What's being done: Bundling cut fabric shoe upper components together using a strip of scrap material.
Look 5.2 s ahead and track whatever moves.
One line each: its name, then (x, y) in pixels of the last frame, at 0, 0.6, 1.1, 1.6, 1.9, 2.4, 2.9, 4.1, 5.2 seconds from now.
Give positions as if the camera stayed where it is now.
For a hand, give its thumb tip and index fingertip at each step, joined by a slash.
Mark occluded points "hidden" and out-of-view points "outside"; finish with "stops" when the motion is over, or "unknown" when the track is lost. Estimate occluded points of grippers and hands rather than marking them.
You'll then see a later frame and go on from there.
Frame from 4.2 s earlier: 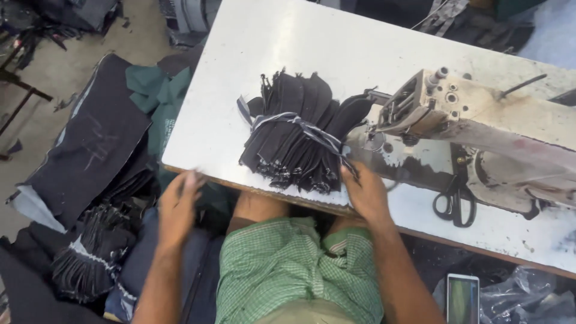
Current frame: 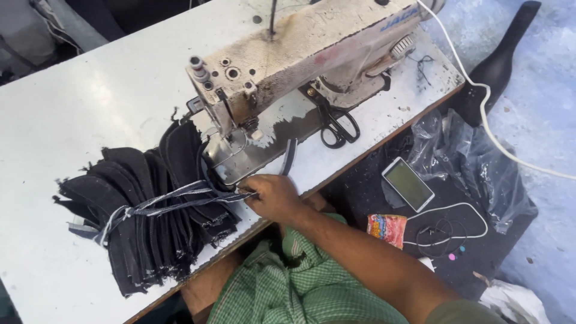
black fabric bundle with wide light-blue strip: hidden hidden outside outside outside (101, 242) (116, 224) (96, 245) (123, 231)
right hand: (246, 200)/(241, 186) (245, 200)/(239, 186) (232, 198)/(227, 186) (233, 212)/(226, 185) (219, 303)/(203, 277) (173, 227)/(136, 227) (142, 214)/(150, 154) (104, 272)/(85, 193) (191, 148)/(172, 158)

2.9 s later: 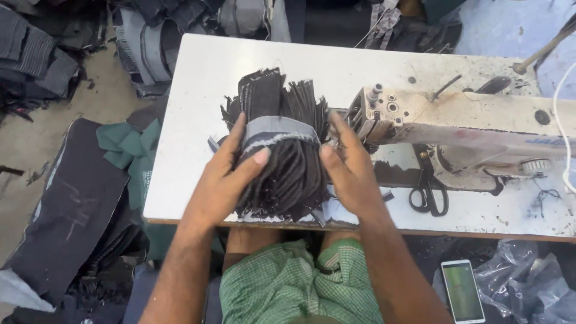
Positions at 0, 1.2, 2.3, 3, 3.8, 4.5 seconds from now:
black fabric bundle with wide light-blue strip: (279, 147) (268, 151) (281, 154) (272, 156) (266, 156) (269, 150)
left hand: (264, 152)/(244, 116) (272, 123)/(264, 131) (278, 141)/(260, 149) (268, 107)/(254, 99) (244, 125)/(251, 117) (216, 114)/(211, 118)
right hand: (322, 147)/(329, 117) (282, 166)/(288, 116) (371, 128)/(345, 128) (263, 111)/(257, 122) (263, 116)/(266, 113) (286, 116)/(310, 119)

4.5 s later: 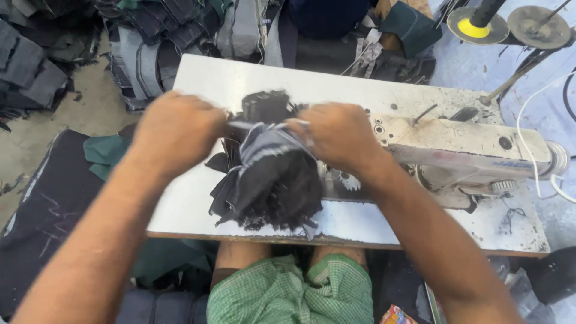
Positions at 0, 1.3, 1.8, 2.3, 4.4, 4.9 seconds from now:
black fabric bundle with wide light-blue strip: (268, 162) (246, 152) (244, 154) (236, 159) (249, 142) (249, 142)
left hand: (223, 128)/(217, 131) (193, 50)/(202, 56) (188, 59)/(198, 64) (207, 42)/(216, 65) unknown
right hand: (285, 131)/(305, 134) (255, 157)/(256, 176) (252, 190)/(258, 210) (257, 179)/(242, 188) (331, 211)/(332, 209) (331, 211)/(332, 209)

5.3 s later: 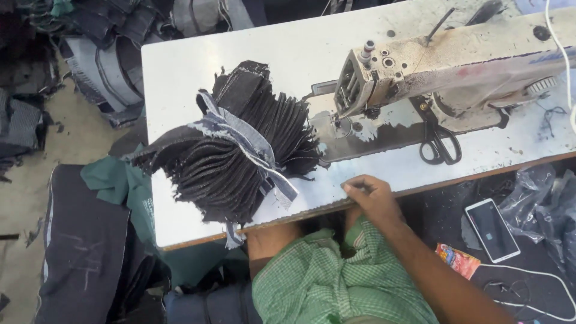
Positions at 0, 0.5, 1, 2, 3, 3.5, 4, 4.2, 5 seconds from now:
navy denim bundle with frayed strip: hidden (264, 295) (345, 200) (338, 193) (344, 188) (349, 187) (345, 187) (347, 189) (348, 192)
right hand: (346, 189)/(345, 187) (334, 230)/(308, 238) (391, 161)/(358, 166) (413, 199)/(413, 195) (357, 257)/(366, 233) (376, 211)/(374, 194) (374, 212)/(368, 199) (374, 211)/(369, 202) (387, 209)/(369, 196)

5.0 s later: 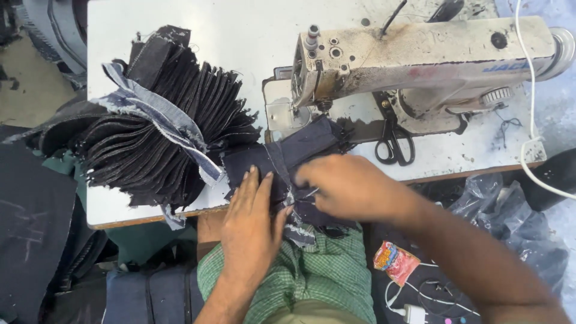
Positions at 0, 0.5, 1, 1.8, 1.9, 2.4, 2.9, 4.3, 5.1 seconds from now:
black fabric bundle with wide light-blue strip: (160, 117) (160, 117) (160, 117) (160, 117) (160, 117) (160, 117) (164, 115) (169, 115) (147, 133)
navy denim bundle with frayed strip: (288, 176) (301, 183) (285, 197) (252, 202) (250, 203) (250, 204) (177, 206) stops
left hand: (288, 209)/(265, 174) (279, 229)/(264, 195) (268, 242)/(250, 232) (264, 241)/(256, 255) (262, 241)/(251, 251) (46, 101)/(35, 113) (113, 75)/(101, 76) outside/(76, 7) (131, 28)/(113, 7)
right hand: (321, 196)/(305, 182) (307, 157)/(307, 156) (281, 117)/(278, 129) (268, 86)/(264, 98) (272, 86)/(270, 99) (241, 130)/(252, 115) (172, 136)/(166, 112) (149, 121)/(149, 131) (132, 91)/(139, 87)

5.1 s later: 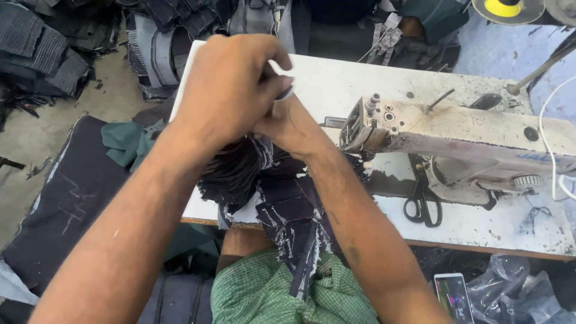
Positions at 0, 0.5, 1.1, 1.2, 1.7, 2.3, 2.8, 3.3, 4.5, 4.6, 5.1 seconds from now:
black fabric bundle with wide light-blue strip: (234, 148) (240, 137) (246, 137) (247, 136) (239, 137) (234, 139) (233, 142) (241, 135) (233, 141) (221, 146) (204, 149)
navy denim bundle with frayed strip: (311, 209) (311, 209) (311, 209) (311, 209) (311, 209) (311, 209) (311, 209) (311, 209) (317, 207) (312, 201) (301, 180)
left hand: (288, 78)/(281, 63) (227, 106)/(230, 95) (244, 118)/(238, 104) (240, 109)/(236, 97) (232, 99)/(234, 112) (227, 105)/(229, 108) (227, 86)/(222, 94) (223, 68)/(212, 72) (230, 114)/(221, 130) (217, 117)/(207, 129) (175, 136)/(188, 141)
right hand: (245, 115)/(247, 112) (253, 94)/(246, 94) (263, 101)/(260, 95) (260, 105)/(259, 99) (261, 120)/(263, 106) (244, 114)/(255, 120) (247, 136)/(267, 136) (242, 129)/(261, 144) (357, 244)/(341, 245) (349, 228)/(343, 231) (305, 204)/(312, 185)

